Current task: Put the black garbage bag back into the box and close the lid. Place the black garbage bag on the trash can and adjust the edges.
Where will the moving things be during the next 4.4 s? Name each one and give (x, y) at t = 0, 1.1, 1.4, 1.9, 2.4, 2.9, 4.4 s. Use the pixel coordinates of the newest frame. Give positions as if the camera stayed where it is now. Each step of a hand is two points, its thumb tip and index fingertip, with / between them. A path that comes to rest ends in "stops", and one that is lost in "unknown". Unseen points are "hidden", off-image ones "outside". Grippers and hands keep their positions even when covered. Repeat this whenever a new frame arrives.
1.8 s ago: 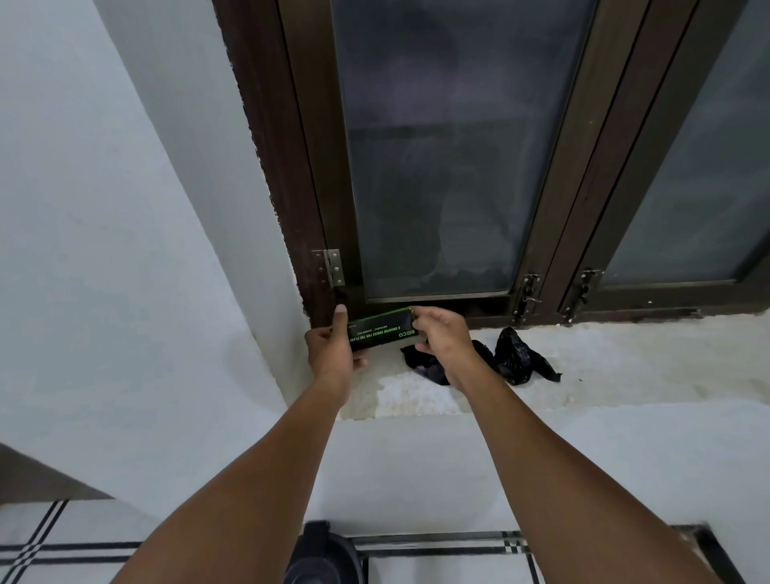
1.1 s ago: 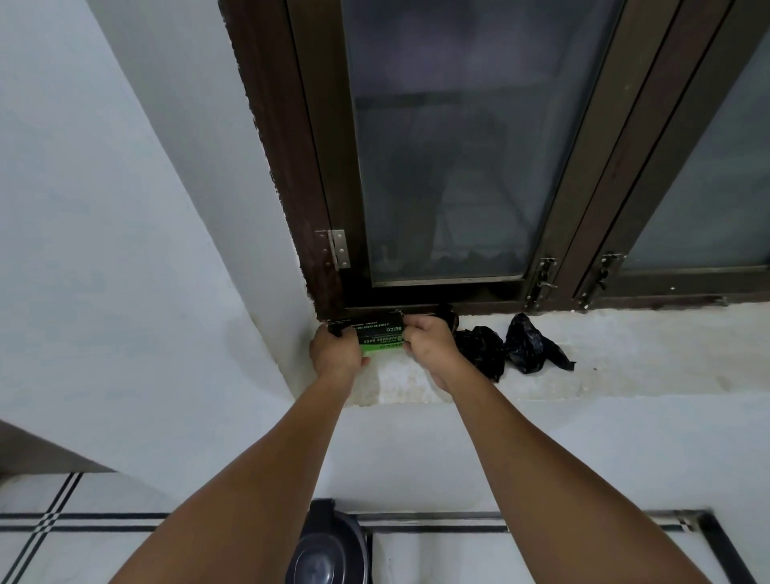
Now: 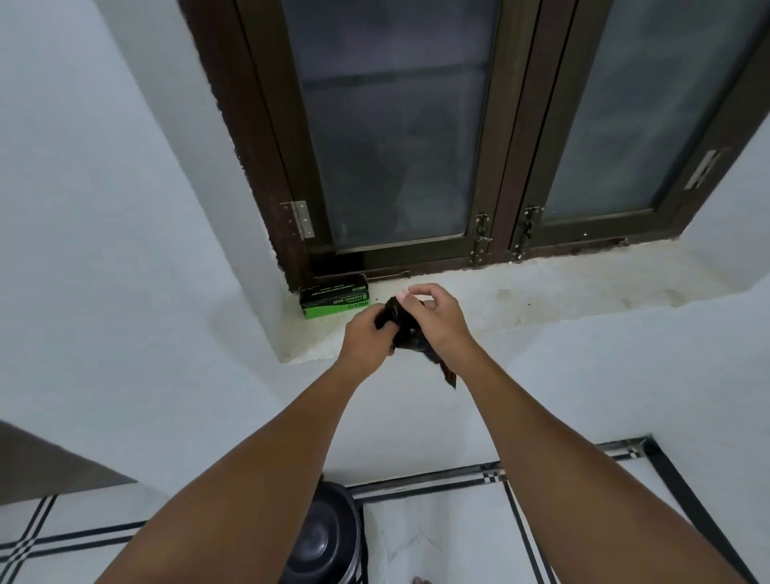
black garbage bag: (409, 331) outside (169, 580) (157, 557) (167, 539) (199, 511) (195, 548)
left hand: (391, 321)/(399, 318) (221, 561)/(209, 557) (170, 552)/(166, 521) (144, 514)/(145, 523) (186, 498)/(174, 512) (161, 517)/(180, 496) (138, 535)/(153, 530)
right hand: (398, 293)/(405, 294) (224, 534)/(222, 522) (212, 504)/(206, 502) (219, 502)/(203, 499) (198, 501)/(195, 519) (266, 499)/(260, 480) (293, 519)/(287, 524)

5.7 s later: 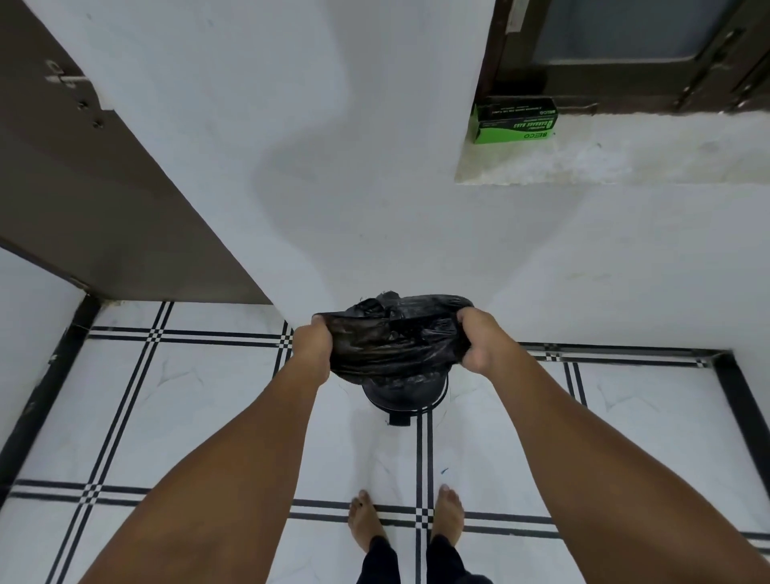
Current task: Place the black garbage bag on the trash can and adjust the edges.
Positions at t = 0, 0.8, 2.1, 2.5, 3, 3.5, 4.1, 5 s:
black garbage bag: (396, 338) (378, 364) (393, 381) (400, 391) (404, 391) (402, 384) (404, 379) (400, 369)
left hand: (320, 321)/(328, 330) (341, 348)/(342, 359) (368, 374)/(362, 378) (366, 388)/(358, 396) (355, 403)/(355, 394) (355, 378)/(358, 371) (369, 366)/(369, 366) (360, 365)/(357, 363)
right hand: (455, 327)/(438, 322) (437, 356)/(425, 340) (418, 377)/(425, 372) (440, 389)/(443, 390) (447, 405)/(444, 399) (448, 384)/(451, 380) (446, 369)/(442, 361) (435, 351)/(432, 351)

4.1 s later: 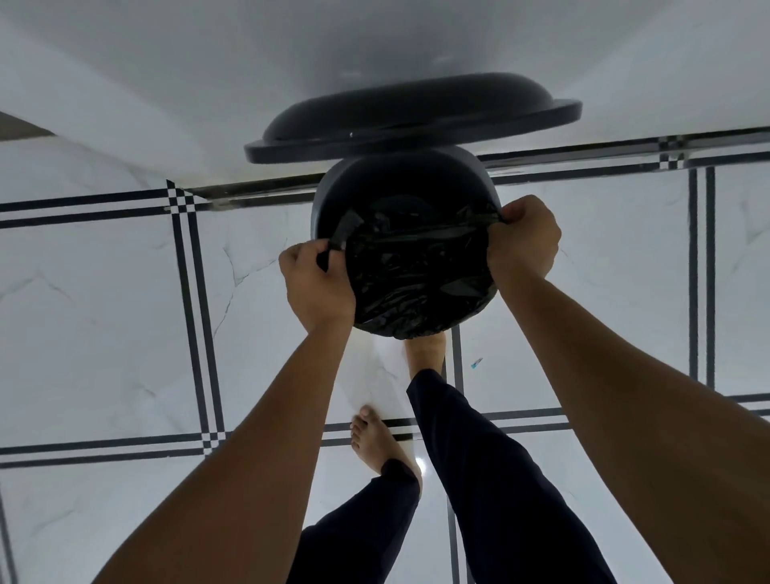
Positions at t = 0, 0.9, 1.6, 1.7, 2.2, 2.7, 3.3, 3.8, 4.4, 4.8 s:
black garbage bag: (416, 270) (403, 249) (405, 252) (407, 257) (405, 241) (407, 243) (406, 241) (411, 242) (407, 232) (402, 226)
left hand: (331, 252)/(332, 249) (312, 251)/(305, 247) (300, 236)/(299, 238) (271, 232)/(281, 242) (304, 209)/(306, 214) (325, 191)/(316, 184) (327, 155)/(334, 184) (382, 212)/(379, 207) (407, 278)/(377, 225) (410, 255)/(403, 238)
right hand: (512, 235)/(502, 217) (485, 195)/(477, 195) (512, 202)/(502, 178) (535, 198)/(528, 177) (484, 153)/(499, 145) (448, 142)/(451, 146) (468, 120)/(477, 128) (452, 166)/(475, 141) (442, 218)/(431, 202) (431, 200)/(422, 170)

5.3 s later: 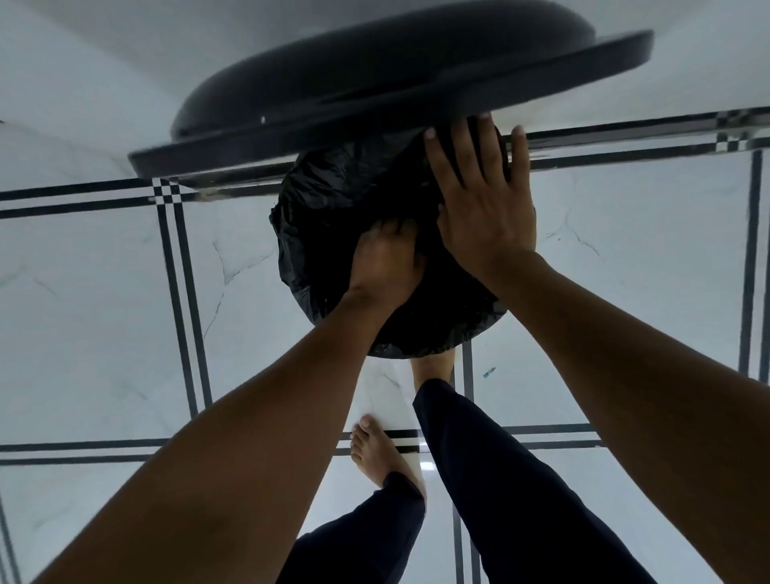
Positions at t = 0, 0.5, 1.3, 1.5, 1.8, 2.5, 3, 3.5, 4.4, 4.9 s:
black garbage bag: (397, 223) (395, 227) (398, 222) (396, 225) (393, 219) (395, 227) (405, 251) (405, 254) (399, 246) (405, 243)
left hand: (412, 256)/(401, 234) (432, 267)/(427, 249) (424, 257)/(406, 235) (418, 258)/(409, 244) (422, 242)/(410, 225) (444, 257)/(441, 256) (316, 163)/(312, 183) (338, 367)/(325, 359) (302, 286)/(296, 290) (306, 324)/(310, 327)
right hand: (448, 191)/(444, 125) (446, 198)/(445, 120) (451, 205)/(443, 125) (448, 203)/(443, 126) (451, 199)/(442, 124) (452, 190)/(442, 125) (431, 132)/(444, 134) (505, 116)/(511, 110) (531, 229)/(529, 239) (539, 241)/(521, 254)

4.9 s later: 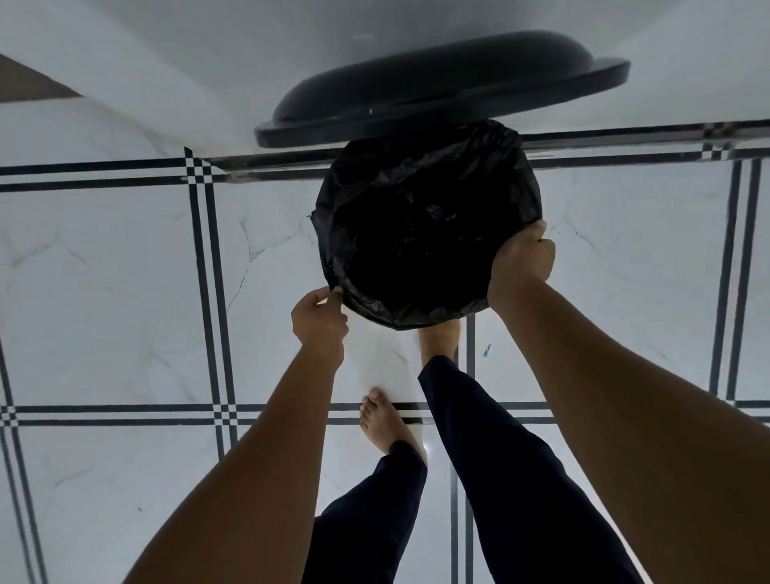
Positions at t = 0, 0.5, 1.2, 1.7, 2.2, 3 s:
black garbage bag: (427, 225) (424, 222) (422, 215) (422, 228) (417, 228) (438, 272)
left hand: (337, 292)/(339, 296) (326, 233)/(343, 243) (328, 182)/(342, 197) unknown
right hand: (544, 226)/(527, 239) (539, 232)/(524, 237) (536, 142)/(529, 159) (467, 119)/(480, 115) (446, 167)/(467, 142) (497, 105)/(502, 83)

